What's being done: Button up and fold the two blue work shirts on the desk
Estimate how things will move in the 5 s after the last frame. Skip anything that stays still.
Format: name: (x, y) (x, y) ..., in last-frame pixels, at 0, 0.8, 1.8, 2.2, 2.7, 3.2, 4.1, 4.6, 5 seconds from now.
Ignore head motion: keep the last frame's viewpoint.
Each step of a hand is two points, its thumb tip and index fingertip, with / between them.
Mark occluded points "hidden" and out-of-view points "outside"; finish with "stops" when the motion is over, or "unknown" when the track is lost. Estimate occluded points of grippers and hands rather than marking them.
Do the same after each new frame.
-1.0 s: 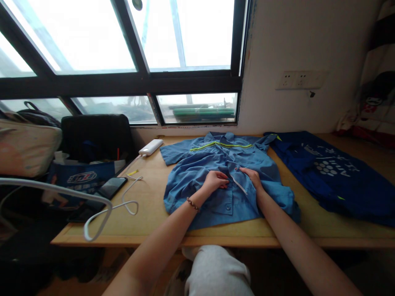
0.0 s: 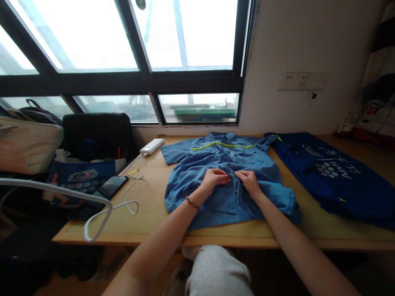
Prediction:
left hand: (230, 177)/(228, 175) (230, 175)/(225, 175) (228, 172)/(225, 171) (228, 173)/(225, 170) (224, 171)/(220, 167) (224, 180)/(222, 166) (230, 182)/(227, 178) (233, 192)/(229, 191) (232, 181)/(229, 180)
right hand: (235, 172)/(233, 176) (230, 179)/(231, 176) (230, 177)/(229, 166) (229, 176)/(228, 169) (228, 181)/(228, 176) (222, 202)/(227, 195) (241, 171)/(240, 168) (238, 174)/(234, 170) (233, 179)/(229, 177)

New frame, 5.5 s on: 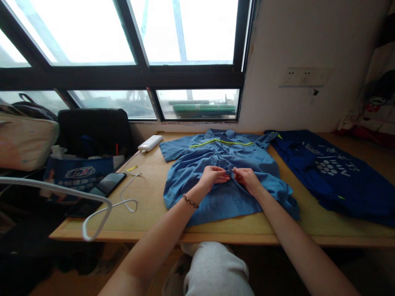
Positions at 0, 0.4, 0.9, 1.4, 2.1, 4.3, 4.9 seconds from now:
light blue work shirt with neon yellow stripe: (226, 172) (226, 172) (226, 171) (226, 171) (226, 171) (234, 225) (229, 197)
left hand: (228, 171)/(226, 172) (230, 170)/(226, 172) (226, 171)/(222, 170) (224, 168)/(221, 168) (228, 171)/(223, 166) (184, 250)/(191, 236) (227, 163)/(225, 155)
right hand: (234, 169)/(232, 174) (228, 177)/(228, 176) (228, 177)/(226, 171) (229, 176)/(226, 166) (229, 178)/(228, 167) (295, 221)/(283, 215) (231, 159)/(236, 155)

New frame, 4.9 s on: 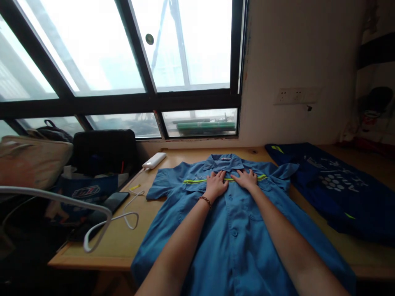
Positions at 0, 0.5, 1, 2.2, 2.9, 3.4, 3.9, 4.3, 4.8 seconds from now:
left hand: (228, 181)/(226, 172) (231, 181)/(226, 172) (232, 181)/(226, 172) (160, 182)/(152, 182) (187, 159)/(187, 162) (210, 176)/(200, 172) (207, 172)/(198, 169) stops
right hand: (232, 176)/(237, 171) (281, 173)/(291, 171) (308, 163)/(297, 159) (249, 175)/(252, 170) (249, 175)/(252, 170) (246, 176)/(251, 169) (242, 177)/(248, 169) (246, 171)/(252, 165) (247, 173)/(253, 167)

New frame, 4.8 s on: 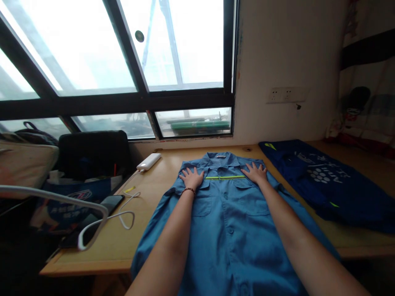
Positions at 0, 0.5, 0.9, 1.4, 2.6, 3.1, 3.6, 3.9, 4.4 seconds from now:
light blue work shirt with neon yellow stripe: (229, 216) (228, 215) (230, 221) (230, 221) (229, 216) (227, 214) (229, 200) (227, 189) (230, 214)
right hand: (242, 170)/(247, 164) (243, 169)/(247, 162) (244, 189)/(247, 179) (243, 188)/(247, 178) (261, 163)/(264, 162) (253, 158)/(256, 158) unknown

